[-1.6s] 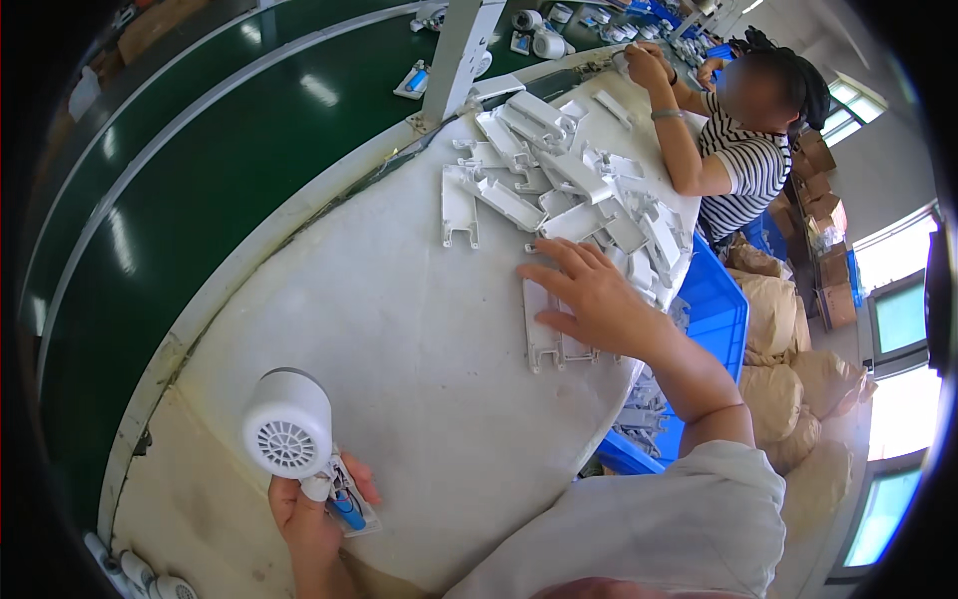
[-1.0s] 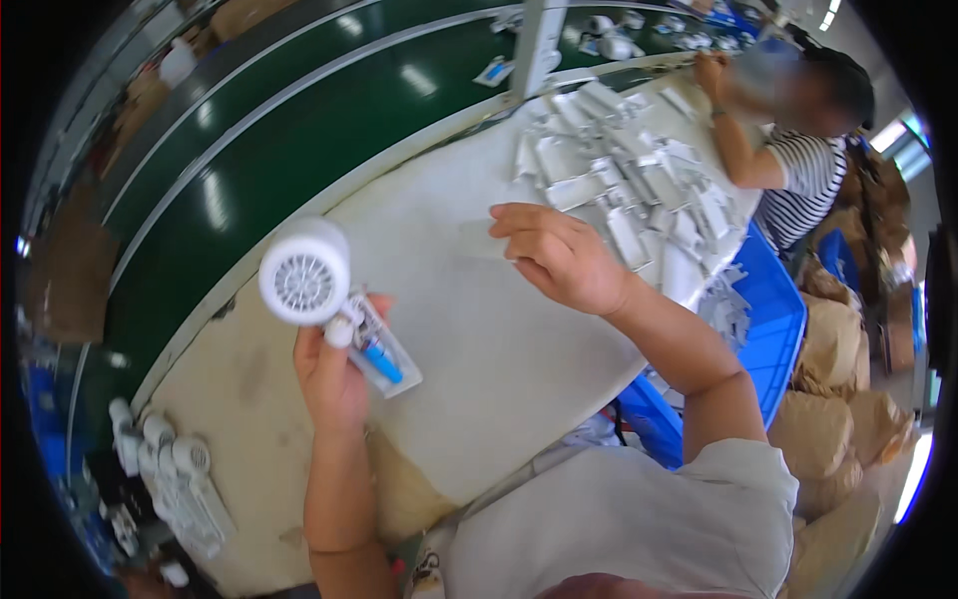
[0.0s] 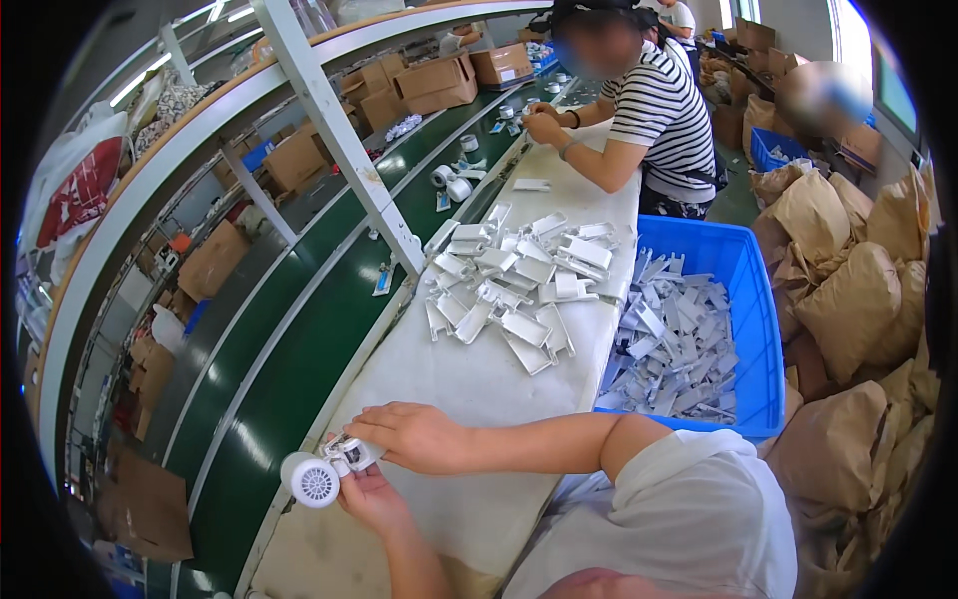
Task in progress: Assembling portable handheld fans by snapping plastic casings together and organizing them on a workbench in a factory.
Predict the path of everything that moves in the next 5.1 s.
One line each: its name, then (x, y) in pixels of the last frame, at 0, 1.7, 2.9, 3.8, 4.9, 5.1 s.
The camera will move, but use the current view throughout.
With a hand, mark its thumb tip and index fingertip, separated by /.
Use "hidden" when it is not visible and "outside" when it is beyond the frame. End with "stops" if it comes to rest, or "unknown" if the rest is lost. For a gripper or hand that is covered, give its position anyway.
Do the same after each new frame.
white handheld fan: (329, 469) outside stops
white handheld fan: hidden (373, 289) (392, 449) (437, 463) (368, 447) (362, 461)
white plastic handle cover: hidden hidden hidden hidden (392, 436) (379, 457)
left hand: (338, 464)/(329, 440) outside (365, 481)/(372, 459) (447, 491)/(431, 481) (365, 454)/(366, 440) (358, 463)/(353, 449)
right hand: (386, 455)/(350, 427) (400, 277)/(371, 275) (389, 416)/(340, 438) (440, 455)/(396, 464) (411, 443)/(366, 414) (398, 464)/(353, 436)

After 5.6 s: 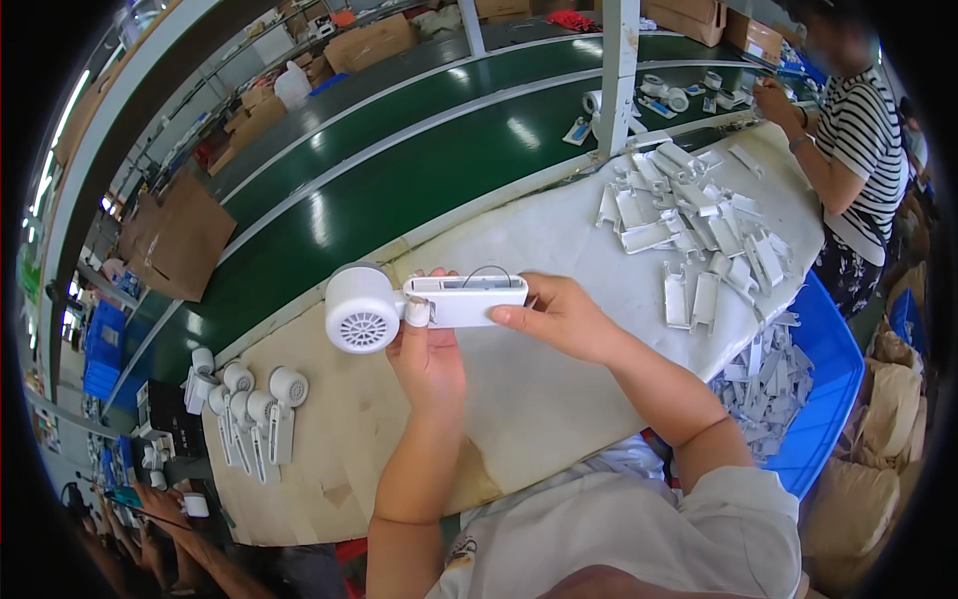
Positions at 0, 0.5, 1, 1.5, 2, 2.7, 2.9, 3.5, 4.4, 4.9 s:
white handheld fan: (415, 305) (407, 295) (297, 403) stops
white handheld fan: (587, 117) (587, 117) (568, 126) (459, 208) (477, 345) (529, 352) (552, 348) (472, 320) (419, 319) (424, 314)
white plastic handle cover: (467, 305) (432, 330) hidden hidden hidden hidden hidden hidden hidden hidden
white plastic handle cover: hidden hidden hidden hidden hidden hidden hidden (711, 271) (480, 321) (460, 344)
left hand: (416, 305)/(411, 277) (414, 299)/(402, 274) (285, 416)/(263, 382) (392, 260)/(419, 245) (489, 323)/(508, 312) (545, 371)/(536, 345) (552, 369)/(548, 347) (481, 310)/(502, 301) (435, 316)/(422, 282) (443, 328)/(430, 298)
right hand: (495, 321)/(490, 295) (480, 331)/(484, 315) (584, 127)/(590, 124) (524, 209)/(479, 163) (567, 281)/(527, 299) (590, 337)/(532, 306) (590, 342)/(538, 300) (712, 280)/(699, 257) (500, 334)/(503, 319) (489, 376)/(505, 353)

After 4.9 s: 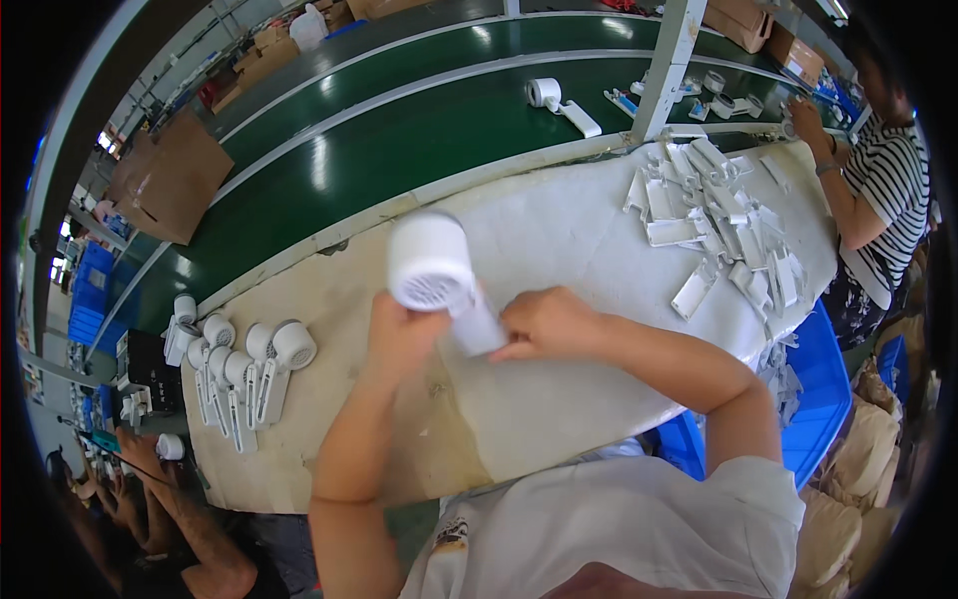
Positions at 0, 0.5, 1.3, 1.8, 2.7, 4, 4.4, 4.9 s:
white handheld fan: (446, 288) (302, 380) (307, 373) stops
white handheld fan: (635, 97) (635, 96) (621, 98) (494, 213) (541, 365) (548, 315) (501, 294) (463, 300)
white plastic handle cover: (693, 291) (693, 291) (693, 291) (693, 291) hidden (699, 297) (671, 262) (518, 291)
left hand: (462, 304)/(450, 268) (294, 411)/(283, 382) (441, 366)/(451, 346) (428, 220)/(483, 221) (554, 331)/(544, 320) (549, 296)/(563, 290) (508, 278)/(514, 258) (489, 279)/(484, 255)
right hand: (500, 358)/(518, 334) (640, 92)/(642, 83) (629, 101)/(633, 94) (548, 194)/(513, 165) (637, 284)/(580, 316) (691, 274)/(730, 239) (661, 263)/(651, 233) (515, 321)/(502, 264)

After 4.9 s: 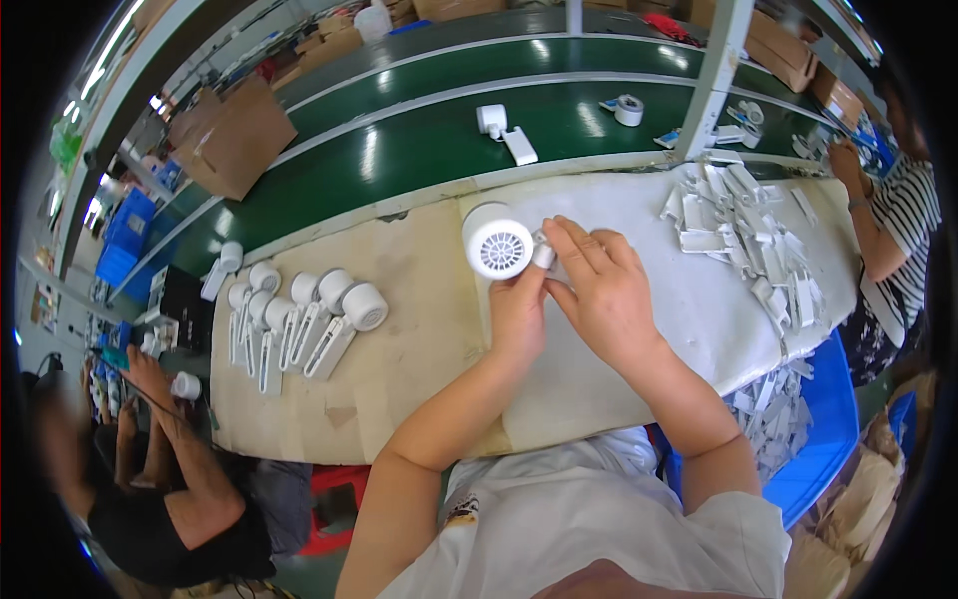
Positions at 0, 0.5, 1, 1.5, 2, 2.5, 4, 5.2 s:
white handheld fan: (521, 249) (508, 232) (401, 272) (458, 282) (376, 324) stops
white handheld fan: (623, 109) (623, 109) (623, 109) (623, 109) (593, 115) (542, 145) (588, 312) (588, 242)
white plastic handle cover: (563, 261) (577, 285) (477, 281) (464, 329) hidden hidden hidden hidden
left hand: (537, 251)/(534, 232) (537, 245)/(526, 202) (438, 268)/(415, 228) (458, 310)/(450, 276) (358, 349)/(353, 317) (428, 212)/(445, 208) (574, 322)/(572, 296) (563, 258)/(572, 248)
right hand: (555, 290)/(552, 234) (578, 300)/(593, 282) (498, 291)/(506, 290) (517, 351)/(527, 337) (593, 109)/(619, 98) (592, 175)/(557, 131) (646, 325)/(631, 270) (609, 272)/(605, 257)

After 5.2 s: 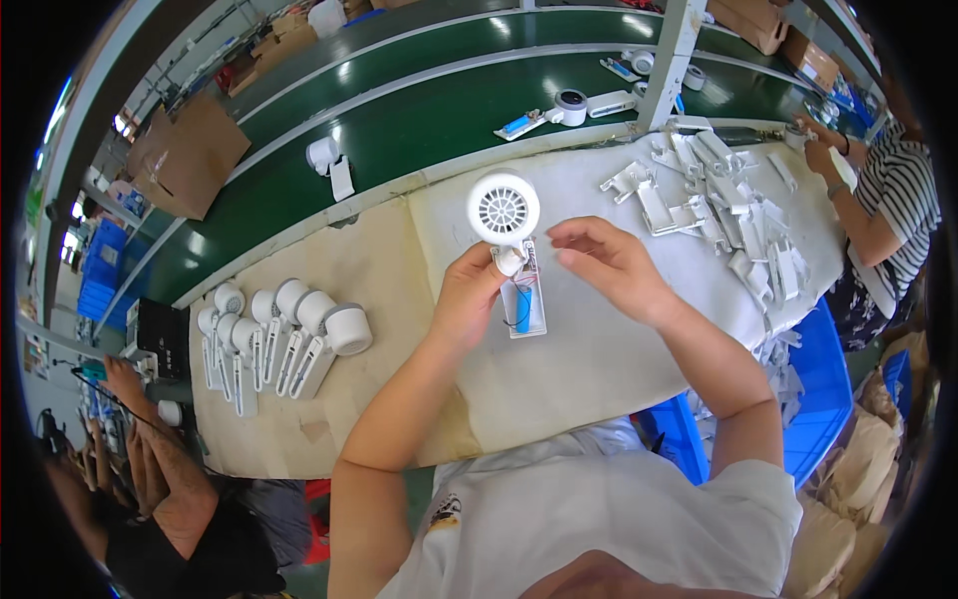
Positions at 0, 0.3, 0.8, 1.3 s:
white handheld fan: (510, 250) (492, 240) (479, 254) (460, 244)
left hand: (510, 253)/(522, 240) (496, 252)/(495, 222) (495, 264)/(476, 226) (465, 253)/(457, 217)
right hand: (563, 262)/(558, 245) (526, 269)/(523, 241) (522, 276)/(514, 244) (530, 281)/(519, 233)

